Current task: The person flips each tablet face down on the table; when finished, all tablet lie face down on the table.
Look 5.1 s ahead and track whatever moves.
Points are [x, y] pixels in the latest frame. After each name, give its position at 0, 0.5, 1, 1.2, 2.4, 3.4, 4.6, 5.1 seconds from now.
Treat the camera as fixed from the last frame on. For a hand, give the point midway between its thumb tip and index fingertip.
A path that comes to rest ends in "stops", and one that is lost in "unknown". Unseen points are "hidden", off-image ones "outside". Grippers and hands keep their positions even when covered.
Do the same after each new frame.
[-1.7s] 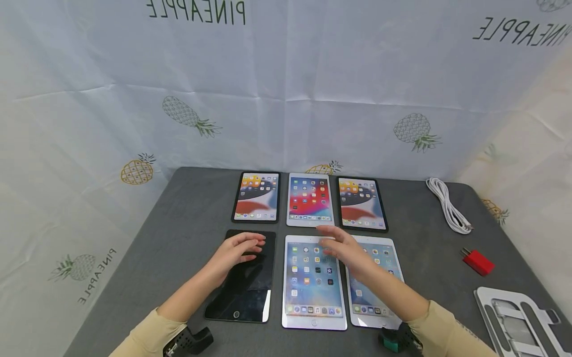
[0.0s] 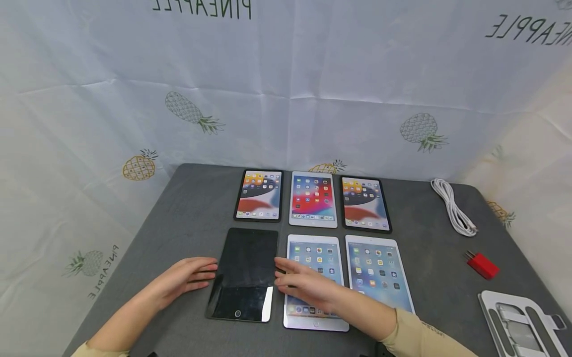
space gray tablet: [246, 273] [245, 272] [243, 268] [244, 265] [275, 261] [278, 264] [257, 270] [247, 270]
left hand: [211, 264] [215, 265] [216, 261] [219, 254] [267, 272] [259, 270] [229, 272] [219, 270]
right hand: [273, 273] [273, 274] [270, 273] [268, 270] [273, 253] [283, 254] [277, 266] [275, 275]

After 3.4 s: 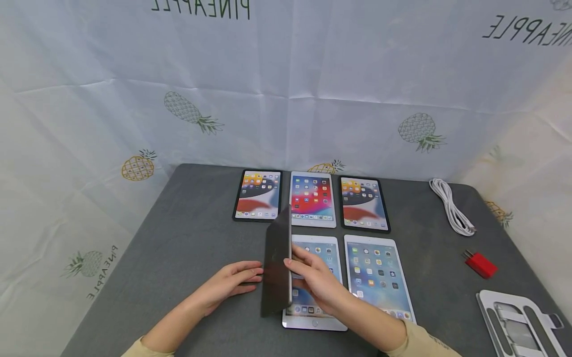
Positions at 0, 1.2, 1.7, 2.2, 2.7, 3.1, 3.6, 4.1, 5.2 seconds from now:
space gray tablet: [277, 264] [255, 270] [245, 270] stops
left hand: [257, 270] [228, 272] [217, 270] [215, 274] [215, 273] [217, 275] [228, 272] [262, 279] [282, 272]
right hand: [282, 253] [276, 266] [274, 275] [271, 281] [270, 285] [269, 286] [275, 284] [308, 271] [341, 268]

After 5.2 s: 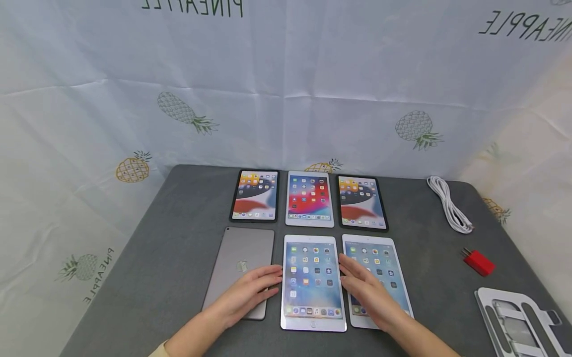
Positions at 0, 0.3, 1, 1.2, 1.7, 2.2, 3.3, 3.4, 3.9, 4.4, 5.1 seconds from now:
gold tablet with white bezel: [312, 281] [312, 281] [309, 279] [307, 278] [303, 273] [308, 271] [327, 274] [328, 274] [332, 275] [330, 275] [315, 275]
left hand: [280, 274] [283, 273] [280, 269] [280, 268] [285, 263] [302, 262] [309, 284] [310, 285] [310, 284] [300, 281] [286, 281]
right hand: [339, 269] [340, 269] [337, 270] [333, 270] [321, 270] [310, 263] [326, 265] [328, 265] [341, 263] [350, 263] [337, 269]

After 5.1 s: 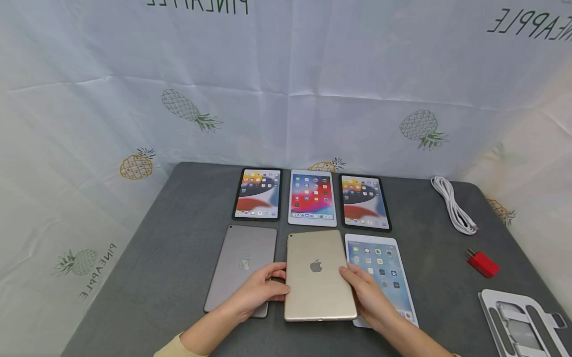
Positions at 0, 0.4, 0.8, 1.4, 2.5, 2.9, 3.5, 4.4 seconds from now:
left hand: [289, 280] [286, 275] [283, 279] [288, 296] [286, 305] [287, 305] [306, 304] [343, 292]
right hand: [339, 269] [334, 276] [334, 286] [336, 300] [334, 300] [334, 300] [338, 293] [394, 271]

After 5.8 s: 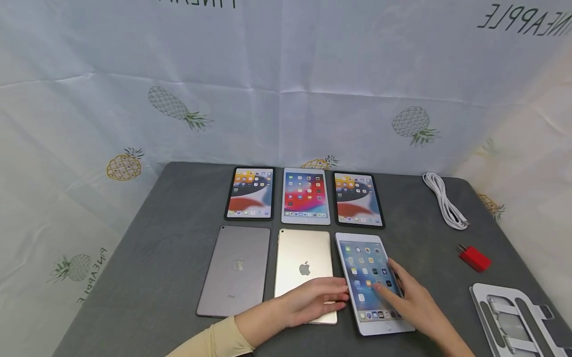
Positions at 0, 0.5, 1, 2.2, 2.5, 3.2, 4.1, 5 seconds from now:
gold tablet with white bezel: [372, 282] [368, 277] [374, 274] [384, 272] [385, 272] [378, 273] [374, 277] [374, 277]
left hand: [351, 290] [356, 287] [370, 289] [359, 285] [356, 284] [349, 290] [351, 293] [360, 310]
right hand: [384, 274] [376, 276] [375, 273] [400, 266] [409, 266] [411, 268] [401, 279] [399, 302]

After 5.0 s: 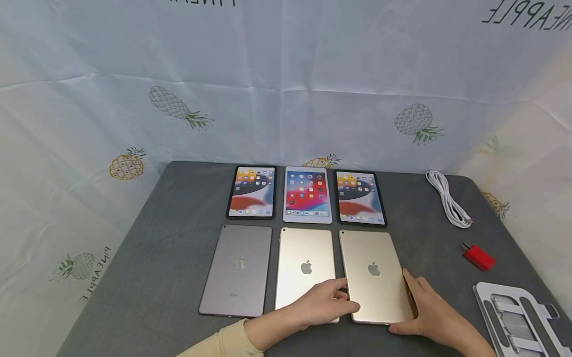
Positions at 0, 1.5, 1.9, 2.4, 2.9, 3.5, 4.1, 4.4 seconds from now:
left hand: [361, 309] [355, 309] [349, 304] [326, 274] [305, 248] [272, 227] [229, 209] [217, 208]
right hand: [401, 302] [396, 300] [382, 273] [360, 257] [336, 245] [310, 237] [288, 228] [281, 223]

